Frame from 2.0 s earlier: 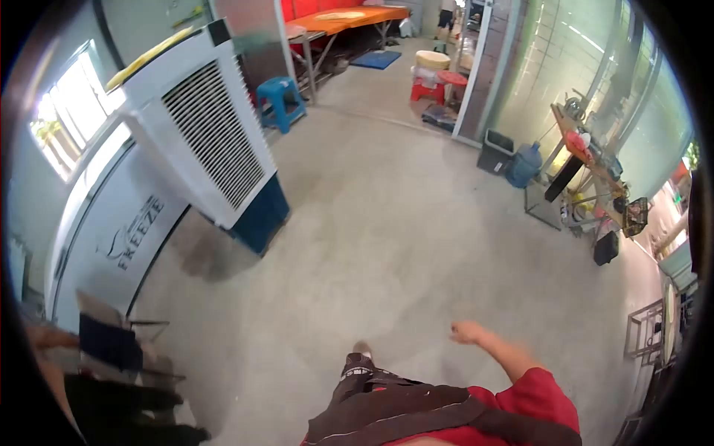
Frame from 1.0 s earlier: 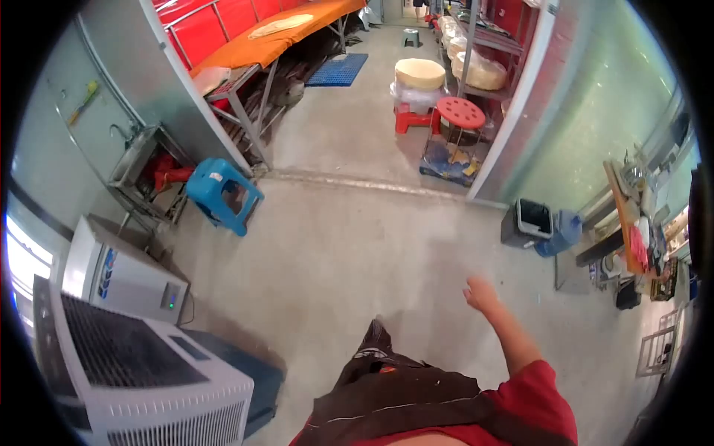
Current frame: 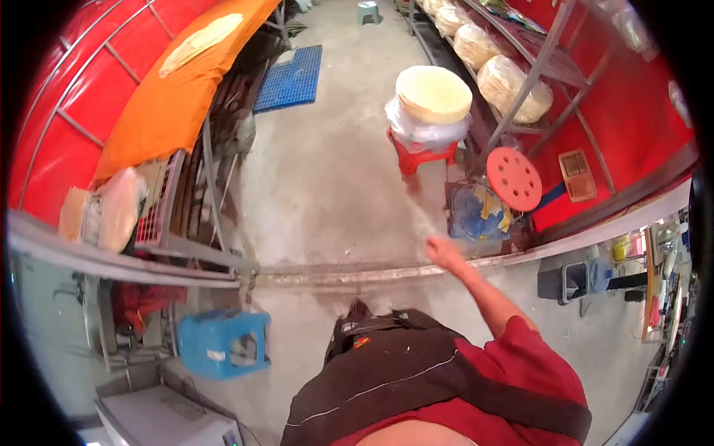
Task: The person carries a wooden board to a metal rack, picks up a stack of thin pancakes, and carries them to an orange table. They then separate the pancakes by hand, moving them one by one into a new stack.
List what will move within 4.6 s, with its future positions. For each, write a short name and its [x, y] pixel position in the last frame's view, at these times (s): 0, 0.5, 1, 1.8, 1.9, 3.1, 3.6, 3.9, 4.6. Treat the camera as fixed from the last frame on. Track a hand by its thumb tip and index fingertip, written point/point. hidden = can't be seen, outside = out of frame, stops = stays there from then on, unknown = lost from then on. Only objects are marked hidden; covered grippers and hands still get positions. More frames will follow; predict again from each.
left hand: [317, 396]/[315, 394] [260, 233]/[259, 232] [268, 116]/[266, 118] [403, 61]/[392, 65] [407, 61]/[395, 65] [416, 75]/[408, 83] stops
right hand: [428, 253]/[429, 251] [419, 238]/[424, 240] [373, 115]/[373, 119] [410, 94]/[420, 111] [410, 93]/[418, 111] [413, 105]/[417, 114] [420, 94]/[425, 106] [422, 97]/[423, 109] [424, 100]/[424, 111]

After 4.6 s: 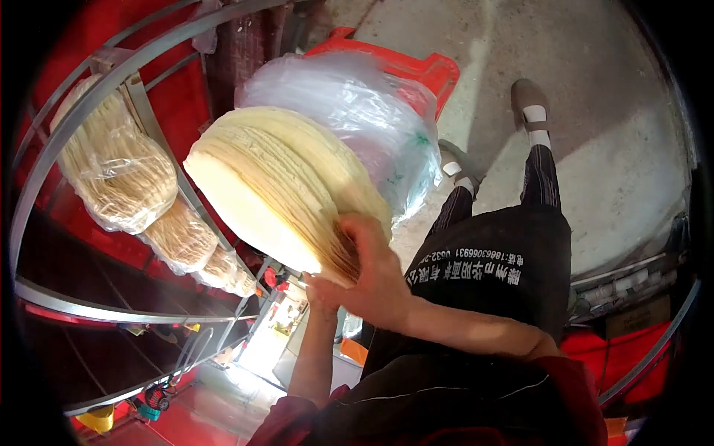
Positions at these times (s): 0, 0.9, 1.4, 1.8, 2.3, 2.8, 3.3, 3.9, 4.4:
thick stack of round pancakes: [266, 203] [291, 204] [290, 203] [290, 195] [290, 191] [295, 199] [301, 199] [294, 210] [290, 199]
left hand: [304, 265]/[329, 251] [289, 296]/[301, 276] [292, 297]/[305, 279] [306, 284]/[316, 267] [308, 278]/[327, 263] [313, 299]/[327, 269] [311, 303]/[326, 270] [270, 319]/[276, 304] [287, 309]/[293, 298]
right hand: [318, 280]/[347, 222] [332, 272]/[350, 233] [344, 268]/[380, 213] [352, 268]/[381, 228] [341, 282]/[358, 235] [346, 280]/[351, 239] [350, 282]/[351, 235] [351, 268]/[351, 246] [362, 253]/[359, 239]

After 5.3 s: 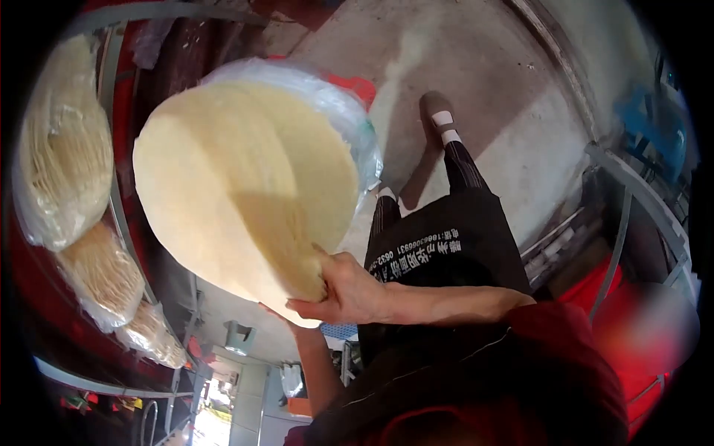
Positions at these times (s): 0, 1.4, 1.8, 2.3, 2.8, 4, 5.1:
thick stack of round pancakes: [223, 201] [243, 200] [236, 209] [245, 180] [249, 158] [252, 176] [238, 217]
left hand: [262, 304]/[275, 268] [239, 312]/[260, 272] [253, 310]/[266, 272] [243, 308]/[246, 279] [244, 309]/[248, 294] [248, 288]/[252, 270] [446, 348]/[439, 335]
right hand: [303, 293]/[299, 248] [301, 244]/[299, 214] [313, 231]/[316, 211] [262, 168]/[274, 139] [304, 109]/[298, 108] [319, 47]/[324, 57] [593, 195]/[598, 187]

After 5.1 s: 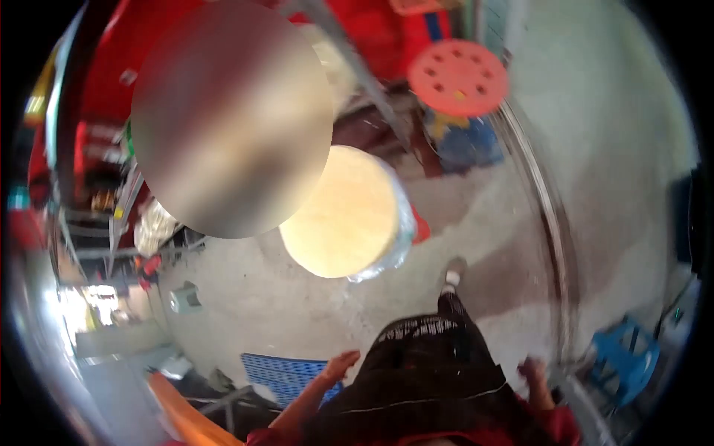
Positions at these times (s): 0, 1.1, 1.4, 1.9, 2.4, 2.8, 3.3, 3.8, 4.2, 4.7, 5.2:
left hand: [358, 355]/[357, 355] outside outside outside outside outside outside outside outside outside outside
right hand: [518, 366]/[526, 363] [285, 348]/[288, 345] [213, 388]/[210, 384] outside outside outside outside outside outside outside outside

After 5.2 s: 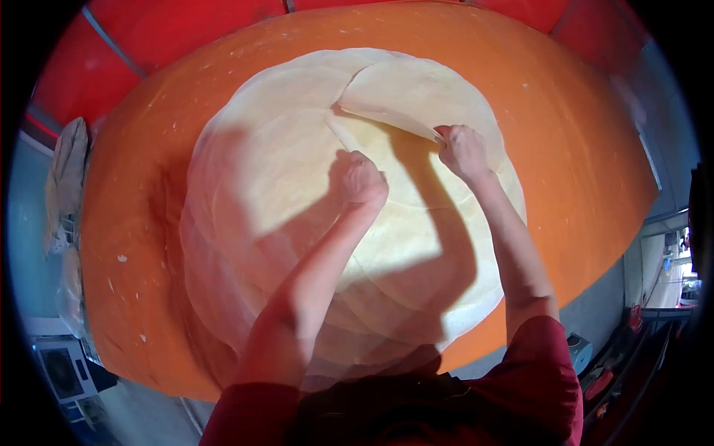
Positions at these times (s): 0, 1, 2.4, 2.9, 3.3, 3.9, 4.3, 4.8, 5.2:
thin stack of round pancakes: [415, 100] [428, 173] [272, 222] [314, 193] [429, 253] [416, 254] [433, 257] [439, 251] [438, 246]
left hand: [376, 173]/[359, 165] [359, 236]/[345, 221] [228, 252]/[244, 248] [271, 257]/[283, 253] [350, 291]/[328, 282] [315, 284]/[305, 285] [345, 288]/[336, 276] [373, 280]/[358, 271] [347, 248]/[344, 253]
right hand: [446, 140]/[438, 135] [450, 232]/[438, 206] [290, 276]/[283, 260] [433, 188]/[422, 166] [495, 235]/[494, 222] [497, 228]/[485, 219] [516, 223]/[503, 216] [523, 222]/[507, 214] [508, 249]/[503, 229]

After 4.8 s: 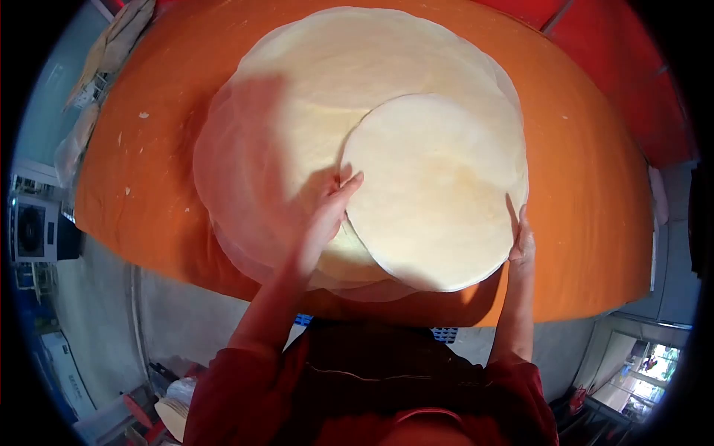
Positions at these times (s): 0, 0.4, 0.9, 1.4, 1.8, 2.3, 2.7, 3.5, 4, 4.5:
thin stack of round pancakes: [431, 192] [430, 190] [566, 247] [561, 258] [566, 254] [563, 248] [560, 248] [563, 255] [561, 250] [567, 259]
left hand: [363, 184]/[353, 177] [351, 159]/[346, 163] [532, 239]/[529, 223] [530, 248]/[525, 238] [545, 253]/[539, 243] [541, 241]/[541, 233] [543, 234]/[537, 204] [537, 216]/[539, 205] [538, 204]/[535, 198] [554, 221]/[550, 218]
right hand: [515, 208]/[503, 200] [493, 227]/[495, 210] [596, 276]/[599, 267] [587, 289]/[586, 281] [592, 293]/[587, 285] [589, 279]/[589, 275] [596, 267]/[590, 269] [590, 283]/[583, 280] [585, 283]/[584, 279] [588, 269]/[587, 270]

